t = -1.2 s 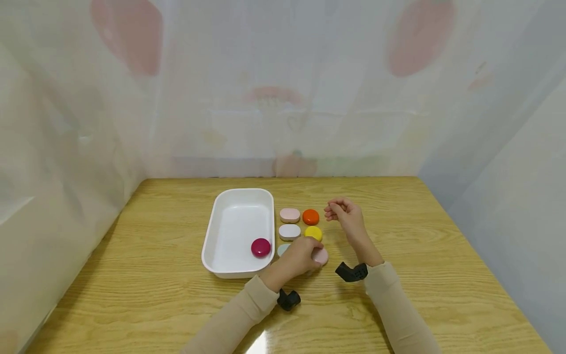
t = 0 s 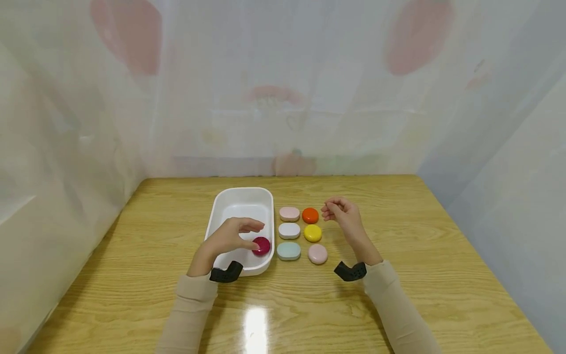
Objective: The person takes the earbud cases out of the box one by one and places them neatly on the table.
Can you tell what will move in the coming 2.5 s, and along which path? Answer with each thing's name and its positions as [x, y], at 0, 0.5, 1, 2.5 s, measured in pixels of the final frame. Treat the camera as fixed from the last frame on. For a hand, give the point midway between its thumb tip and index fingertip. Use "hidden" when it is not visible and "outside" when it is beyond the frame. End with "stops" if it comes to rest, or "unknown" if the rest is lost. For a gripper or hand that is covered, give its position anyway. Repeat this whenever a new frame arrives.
round magenta earbud case: [261, 246] [261, 246] [260, 246] [270, 229]

